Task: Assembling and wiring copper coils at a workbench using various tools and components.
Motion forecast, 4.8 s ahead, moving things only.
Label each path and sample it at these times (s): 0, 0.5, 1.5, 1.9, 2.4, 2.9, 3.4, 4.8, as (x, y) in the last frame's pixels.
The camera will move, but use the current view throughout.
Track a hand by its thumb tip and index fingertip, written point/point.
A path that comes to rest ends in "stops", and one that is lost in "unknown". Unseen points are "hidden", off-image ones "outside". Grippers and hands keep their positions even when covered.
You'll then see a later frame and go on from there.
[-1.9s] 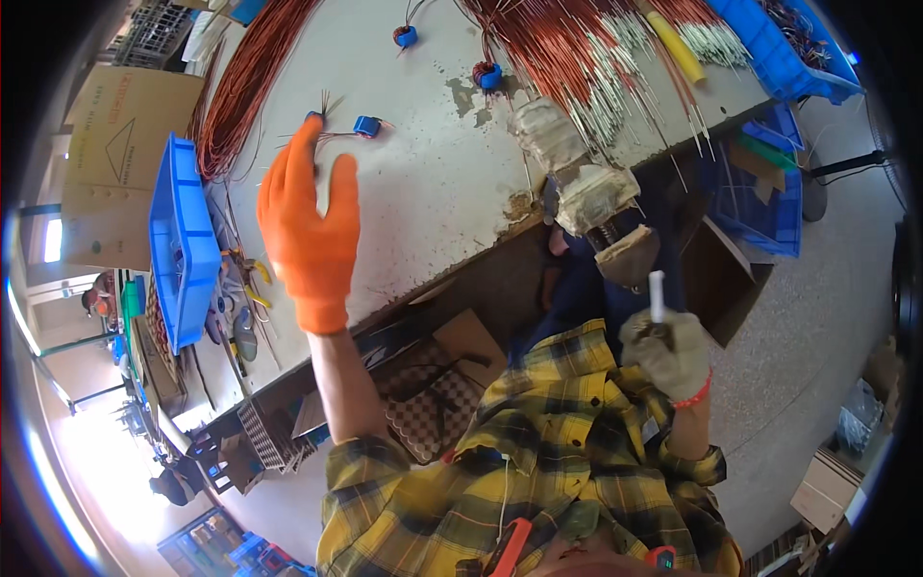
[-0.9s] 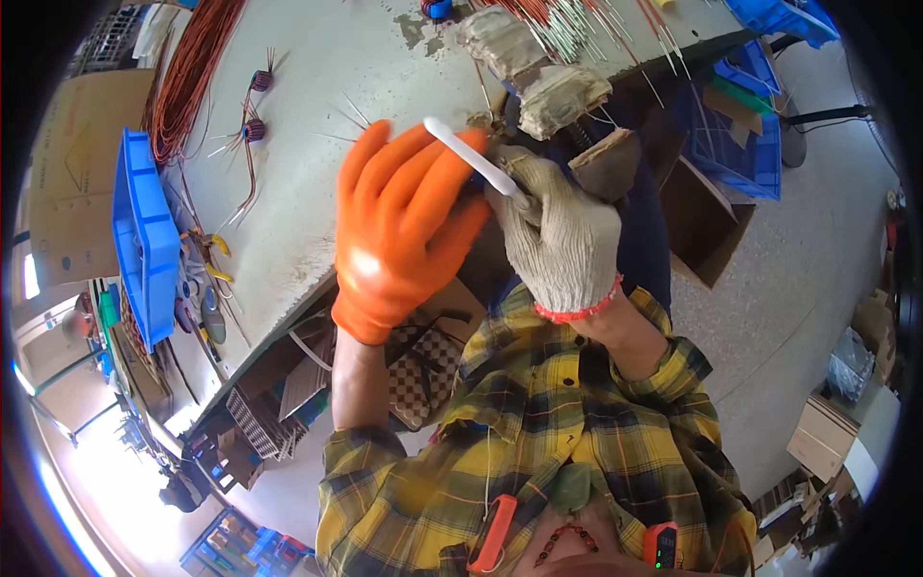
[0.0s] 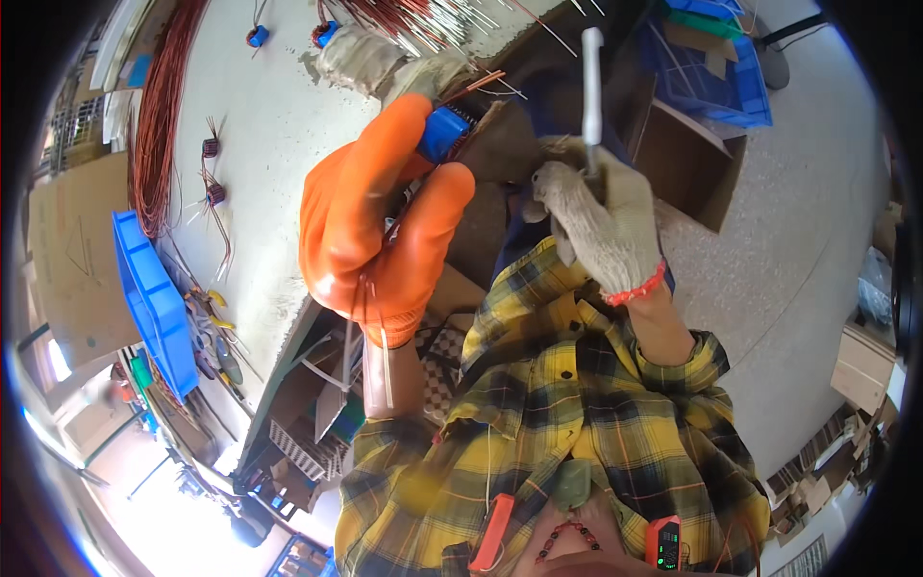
white hook tool with yellow handle: (593, 144) (656, 136) (633, 184) (624, 224) (604, 245) (553, 186) (676, 270) (621, 212)
left hand: (455, 173)/(399, 115) (463, 181)/(399, 112) (386, 201)/(321, 144) (355, 156)/(302, 78) (357, 47)/(350, 10) (393, 17)/outside (313, 255)/(203, 212) (365, 74)/(359, 28)
right hand: (548, 159)/(538, 151) (536, 193)/(532, 171) (635, 186)/(608, 212) (614, 246)/(635, 241) (597, 266)/(626, 274) (551, 220)/(587, 223) (663, 304)/(661, 300) (617, 226)/(631, 221)

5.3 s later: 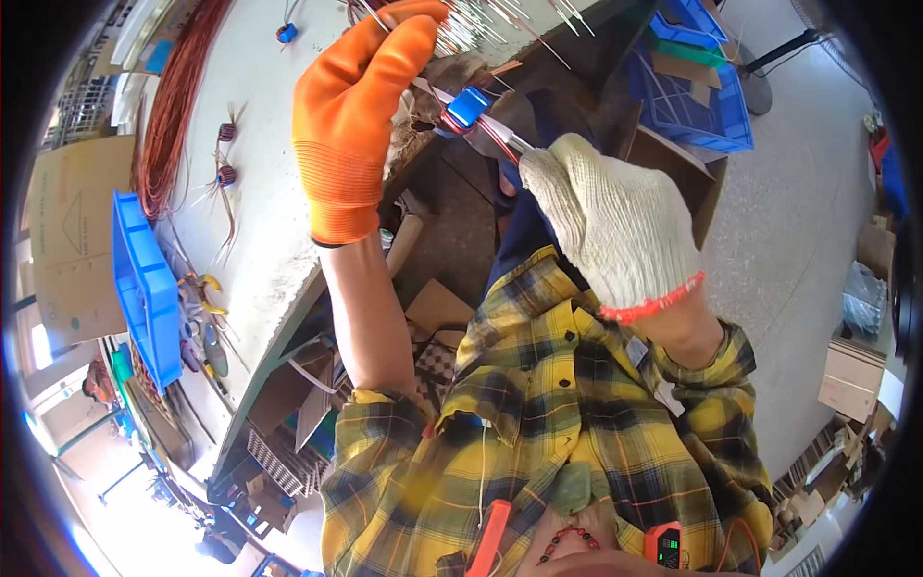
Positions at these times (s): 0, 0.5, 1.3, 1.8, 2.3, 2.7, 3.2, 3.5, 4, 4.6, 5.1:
white hook tool with yellow handle: (524, 149) (702, 278) (583, 205) (553, 179) (556, 168) (652, 247) (531, 176) (547, 197) (569, 226) (532, 217) (602, 260)
left hand: (427, 25)/(438, 7) (478, 171)/(527, 140) (466, 47)/outside (481, 1)/outside (450, 35)/outside (695, 325)/(690, 293) (419, 31)/(419, 10) (636, 237)/(634, 190) (430, 48)/(385, 5) (656, 296)/(660, 258) (639, 348)/(659, 319)
right hand: (545, 182)/(567, 174) (693, 328)/(693, 312) (587, 222)/(592, 221) (549, 202)/(564, 201) (561, 188)/(570, 192) (646, 306)/(641, 305) (538, 205)/(552, 196) (539, 241)/(532, 219) (570, 250)/(567, 244) (558, 242)/(541, 239) (630, 312)/(617, 313)

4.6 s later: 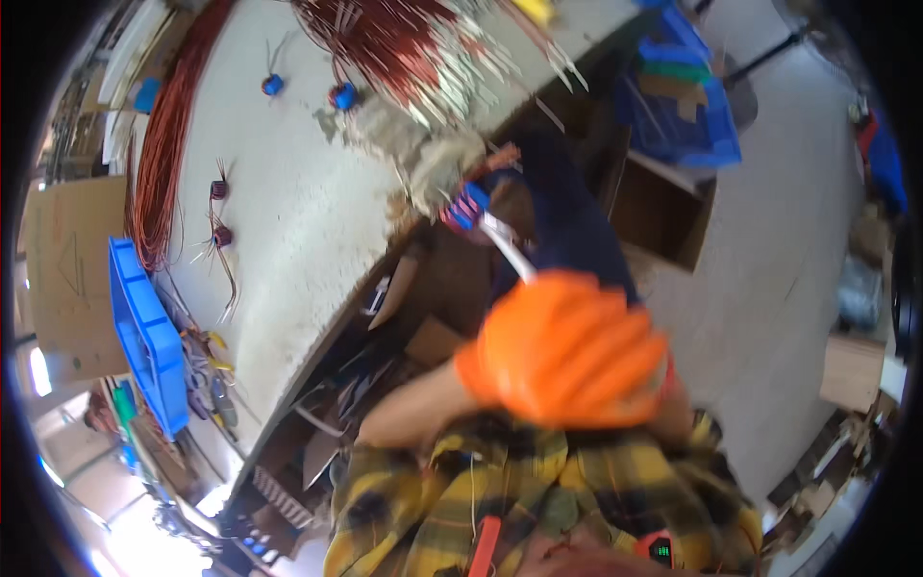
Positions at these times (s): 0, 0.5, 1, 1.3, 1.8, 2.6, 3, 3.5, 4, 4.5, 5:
white hook tool with yellow handle: (525, 271) (593, 309) (582, 285) (611, 221) outside (380, 229) (422, 246) (538, 205) (554, 207) (637, 238) (542, 245)
blue ring coil with copper wires: (464, 208) (464, 208) (505, 216) (525, 204) hidden hidden hidden hidden hidden hidden hidden
blue ring coil with copper wires: (342, 97) (342, 97) (342, 97) (342, 97) (342, 97) (355, 200) (365, 257) (462, 252) (447, 202) (454, 199) (461, 202)
left hand: (644, 363)/(648, 330) (629, 398)/(648, 371) (483, 233)/(455, 172) (511, 229)/(484, 158) (312, 85)/(331, 24) (333, 232)/(342, 186) (327, 334)/(308, 304) (445, 299)/(428, 252) (450, 248)/(414, 213) (460, 254)/(419, 206) (438, 274)/(419, 244)
right hand: (551, 296)/(534, 292) (621, 359)/(609, 358) (602, 297)/(597, 310) (551, 241)/(560, 221) outside (360, 275)/(403, 248) (401, 275)/(422, 262) (502, 239)/(529, 210) (520, 242)/(510, 238) (539, 268)/(514, 254) (540, 239)/(516, 255)

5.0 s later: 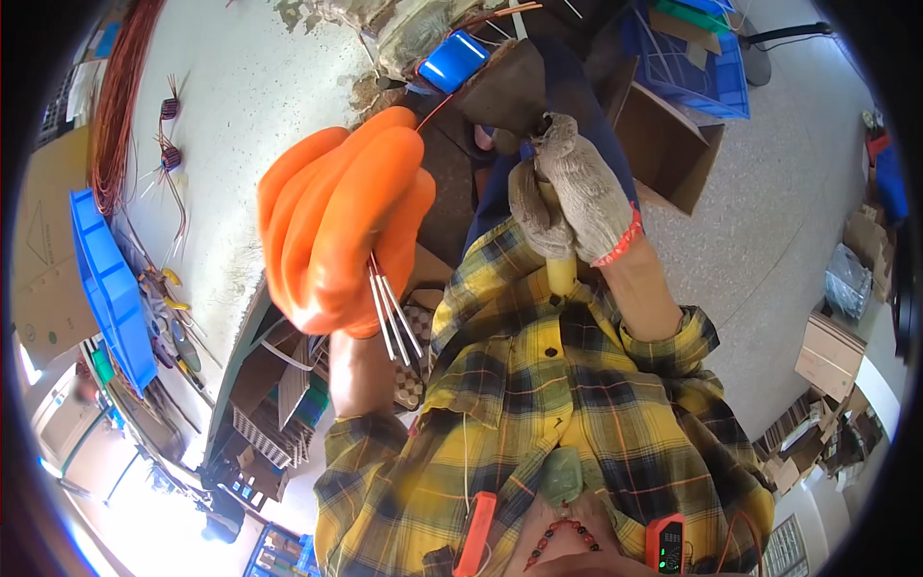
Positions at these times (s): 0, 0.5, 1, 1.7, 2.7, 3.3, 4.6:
white hook tool with yellow handle: (548, 144) (604, 174) (563, 138) (612, 181) (602, 165) (711, 276) (552, 142)
left hand: (415, 160)/(390, 112) (359, 132)/(286, 82) outside (372, 158)/(294, 99) outside (473, 137)/(550, 102) outside
right hand: (548, 136)/(515, 155) (603, 200)/(612, 188) (562, 173)/(587, 171) (608, 203)/(623, 196) (606, 178)/(633, 191) (705, 300)/(698, 309) (564, 187)/(565, 161)

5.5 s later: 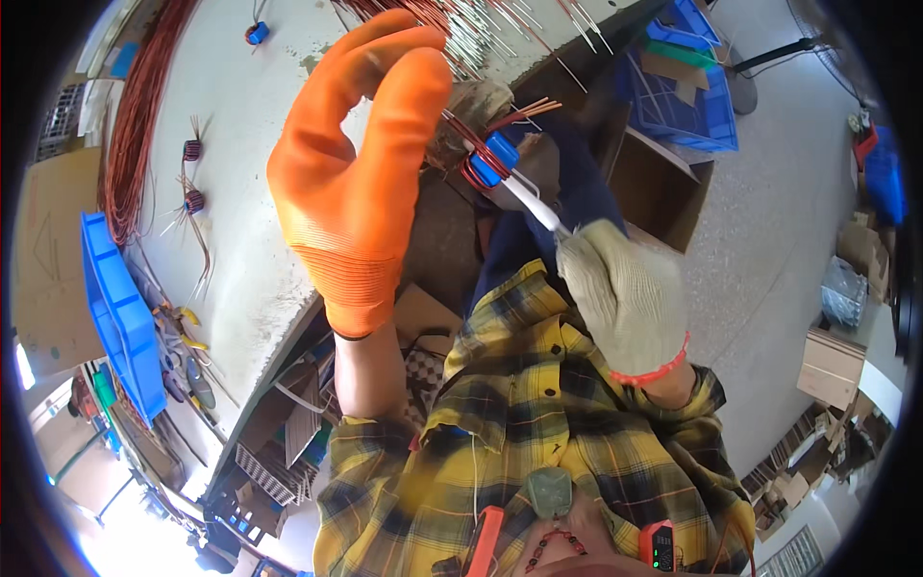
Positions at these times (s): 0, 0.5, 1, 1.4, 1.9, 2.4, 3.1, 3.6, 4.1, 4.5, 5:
white hook tool with yellow handle: (558, 228) (565, 254) (570, 276) (557, 239) (572, 262) (623, 302) (584, 271) (687, 79) (696, 33) (614, 159) (656, 225)
blue ring coil with copper wires: (490, 160) (490, 160) (490, 160) (490, 160) (490, 160) (490, 160) (483, 154) (540, 102) hidden hidden hidden
blue ring coil with copper wires: (195, 201) (195, 201) (195, 201) (195, 201) (195, 201) (195, 201) (195, 201) (195, 201) (195, 201) (195, 201) (239, 201)
left hand: (455, 72)/(451, 37) (582, 255)/(585, 199) (434, 189)/(366, 83) (427, 106)/(382, 32) (674, 337)/(662, 298) (667, 352)/(664, 322) (502, 208)/(475, 137) (488, 195)/(437, 132) (368, 216)/(341, 181) (190, 200)/(158, 199) (285, 210)/(221, 157)
right hand: (556, 251)/(574, 258) (554, 263)/(561, 252) (570, 302)/(565, 309) (559, 240)/(560, 261) (574, 317)/(562, 310) (588, 339)/(572, 336) (590, 291)/(588, 289) (613, 106)/(608, 121) (653, 41)/(646, 63) (588, 178)/(587, 195) (575, 222)/(577, 213)

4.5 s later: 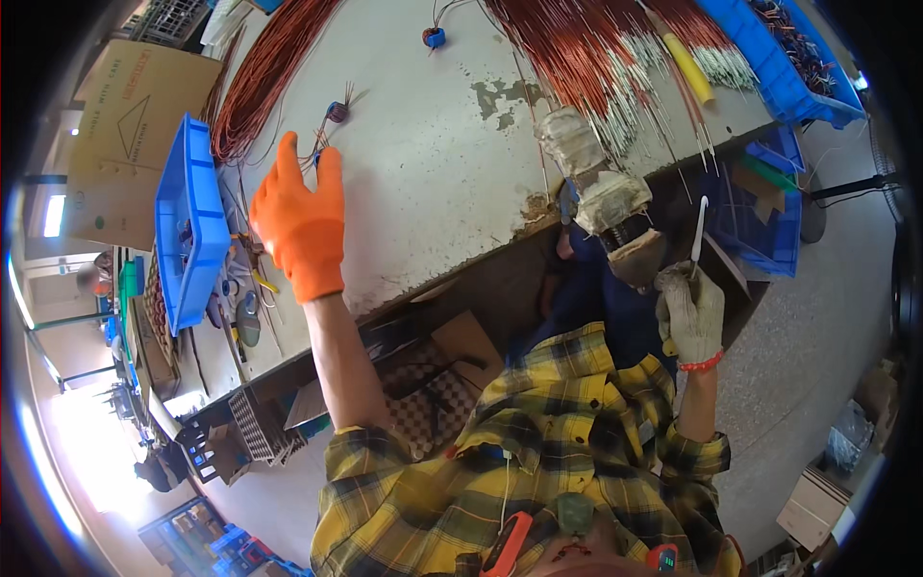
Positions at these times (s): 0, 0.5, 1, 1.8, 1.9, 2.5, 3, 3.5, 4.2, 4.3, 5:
white hook tool with yellow handle: (694, 261) (713, 323) (768, 288) (669, 270) (680, 268) (668, 277) (661, 258) (656, 267) (681, 273) (680, 307) (679, 329)
blue ring coil with copper wires: (319, 159) (439, 183) (650, 264) (613, 227) (620, 228) (623, 233) (635, 246) stops
left hand: (329, 155)/(296, 138) (440, 207)/(413, 138) (607, 403)/(602, 382) (604, 259)/(613, 218) (609, 261)/(616, 217) (606, 292)/(578, 193) (585, 290)/(612, 255) (583, 220)/(578, 178) (588, 240)/(507, 140) (594, 220)/(524, 118) (592, 193)/(618, 156)
right hand: (669, 271)/(663, 284) (654, 303)/(658, 297) (678, 263)/(691, 235) (639, 276)/(626, 267) (631, 277)/(621, 263) (634, 277)/(637, 249) (629, 274)/(615, 258) (642, 270)/(623, 271) (673, 279)/(648, 279) (680, 315)/(662, 319) (671, 360)/(680, 341)

